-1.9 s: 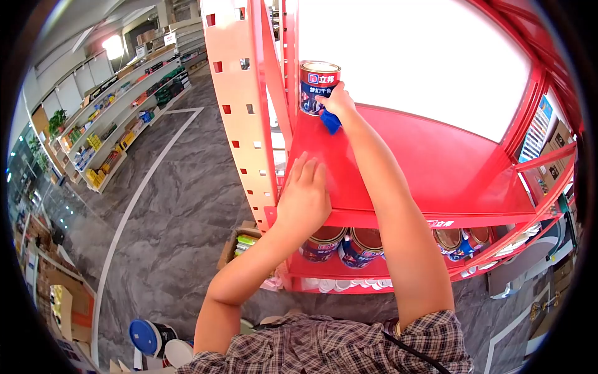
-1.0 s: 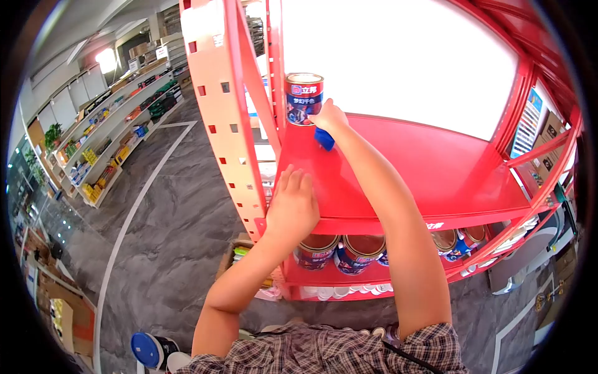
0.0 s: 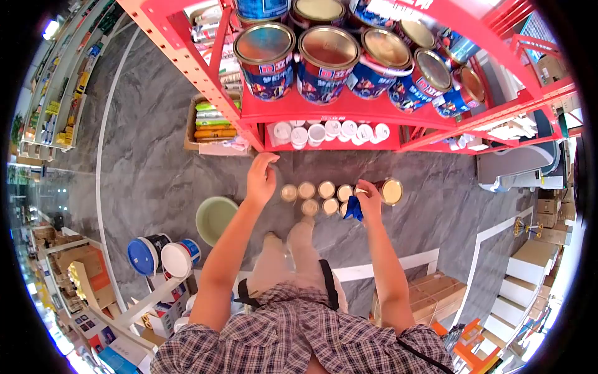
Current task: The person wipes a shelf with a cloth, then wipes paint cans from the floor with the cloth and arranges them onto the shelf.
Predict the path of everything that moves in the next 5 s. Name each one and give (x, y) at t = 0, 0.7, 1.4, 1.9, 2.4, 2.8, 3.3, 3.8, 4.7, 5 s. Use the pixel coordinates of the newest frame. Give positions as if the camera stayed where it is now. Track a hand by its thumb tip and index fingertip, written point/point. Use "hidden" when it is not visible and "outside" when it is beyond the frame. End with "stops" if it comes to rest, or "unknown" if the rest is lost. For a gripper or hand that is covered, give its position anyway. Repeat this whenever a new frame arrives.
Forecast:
blue cloth: (353, 209) (303, 205) (289, 205) (288, 202) (292, 206) (323, 220) (481, 211) outside outside outside
red and blue paint can: (289, 193) (289, 193) (286, 195) (286, 194) (293, 191) (331, 222) hidden hidden outside outside
left hand: (267, 170)/(276, 158) (273, 194)/(275, 184) (288, 196)/(284, 187) (285, 196)/(285, 187) (290, 193)/(284, 179) (313, 201)/(293, 162) unknown
right hand: (357, 192)/(359, 181) (305, 195)/(310, 187) (291, 197)/(297, 193) (289, 195)/(297, 189) (296, 193)/(305, 181) (338, 195)/(359, 160) unknown

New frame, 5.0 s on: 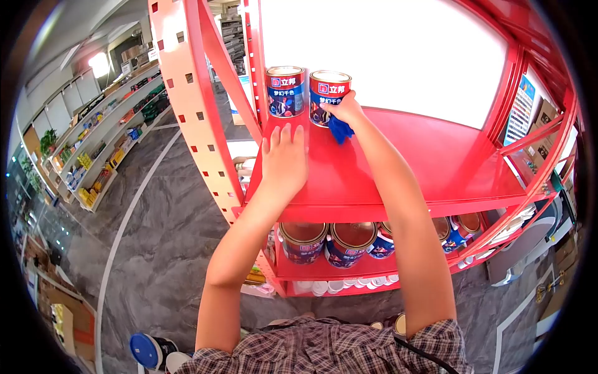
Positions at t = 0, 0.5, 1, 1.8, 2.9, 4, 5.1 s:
blue cloth: (340, 130) (335, 119) (353, 134) (399, 321) (351, 336) (327, 336) (429, 361)
red and blue paint can: (324, 330) (324, 330) (324, 330) (324, 330) (324, 330) (326, 328) (419, 337)
left hand: (302, 149)/(296, 127) (300, 151)/(299, 132) (302, 155)/(302, 136) (370, 299)/(378, 292) (330, 324)/(332, 321) (328, 333)/(321, 324) (406, 356)/(401, 318)
right hand: (320, 105)/(349, 94) (315, 96)/(345, 84) (332, 114)/(347, 106) (396, 301)/(394, 299) (354, 327)/(355, 323) (329, 330)/(333, 323) (420, 356)/(439, 318)

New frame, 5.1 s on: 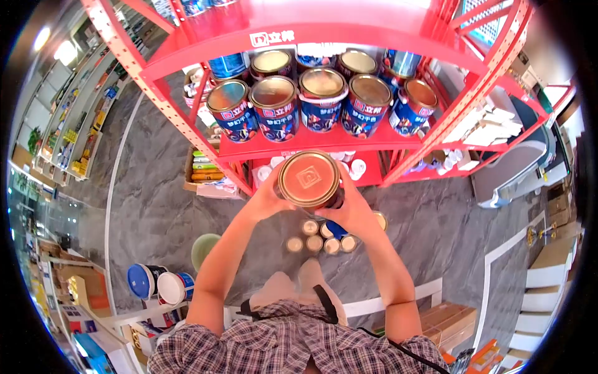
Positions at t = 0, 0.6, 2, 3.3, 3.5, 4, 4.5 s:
blue cloth: (335, 228) (302, 73) (270, 14) (276, 1) (274, 2) (262, 27) (324, 145)
red and blue paint can: (309, 181) (269, 18) outside outside outside outside outside
left hand: (299, 212)/(291, 159) (238, 7)/outside (217, 17)/(219, 3) unknown
right hand: (318, 215)/(340, 161) (259, 28)/outside outside outside outside (238, 8)/(240, 6) (330, 118)/(323, 123)

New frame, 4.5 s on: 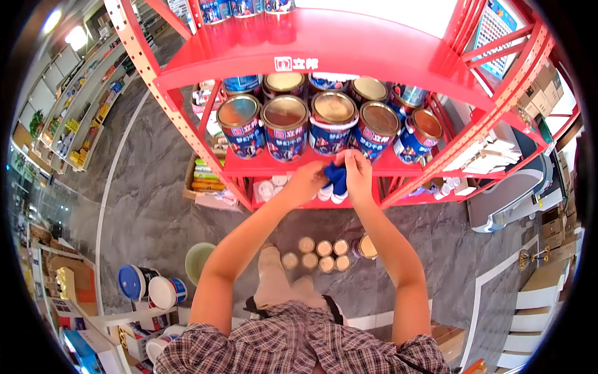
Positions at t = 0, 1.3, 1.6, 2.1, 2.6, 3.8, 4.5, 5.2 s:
blue cloth: (336, 177) (312, 259) (302, 269) (294, 271) (294, 269) (307, 247) (352, 230) (344, 48)
red and blue paint can: (290, 261) (290, 261) (290, 261) (291, 259) (290, 252) (292, 231) (331, 173) (314, 9)
left hand: (325, 182)/(327, 172) (285, 245)/(288, 241) (283, 255)/(283, 247) (289, 257)/(284, 252) (285, 249)/(281, 244) (286, 236)/(283, 221) (292, 150)/(315, 128) outside
right hand: (346, 153)/(339, 156) (315, 254)/(315, 246) (298, 258)/(301, 262) (292, 264)/(298, 259) (294, 262)/(298, 255) (307, 244)/(306, 227) (326, 211)/(360, 148) (310, 16)/outside

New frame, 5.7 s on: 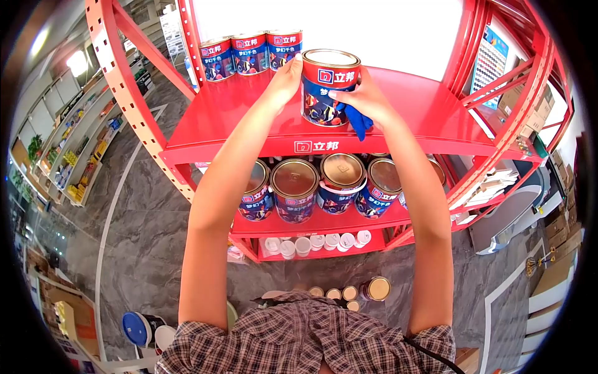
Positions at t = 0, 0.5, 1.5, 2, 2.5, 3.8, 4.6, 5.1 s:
blue cloth: (359, 121) (341, 123) (321, 67) (329, 83) (367, 232) (339, 328) (321, 318) (320, 317)
red and blue paint can: (329, 88) (326, 82) (322, 48) stops
left hand: (303, 53)/(301, 57) (300, 95)/(286, 75) (267, 98)/(270, 83) (288, 102)/(291, 88) (333, 186)/(336, 182) (313, 316)/(313, 307) (316, 310)/(310, 303) (317, 306)/(314, 304)
right hand: (329, 95)/(344, 65) (318, 89)/(349, 74) (309, 51)/(338, 46) (320, 62)/(325, 62) (358, 208)/(353, 204) (345, 321)/(348, 311) (325, 309)/(328, 302) (321, 308)/(327, 303)

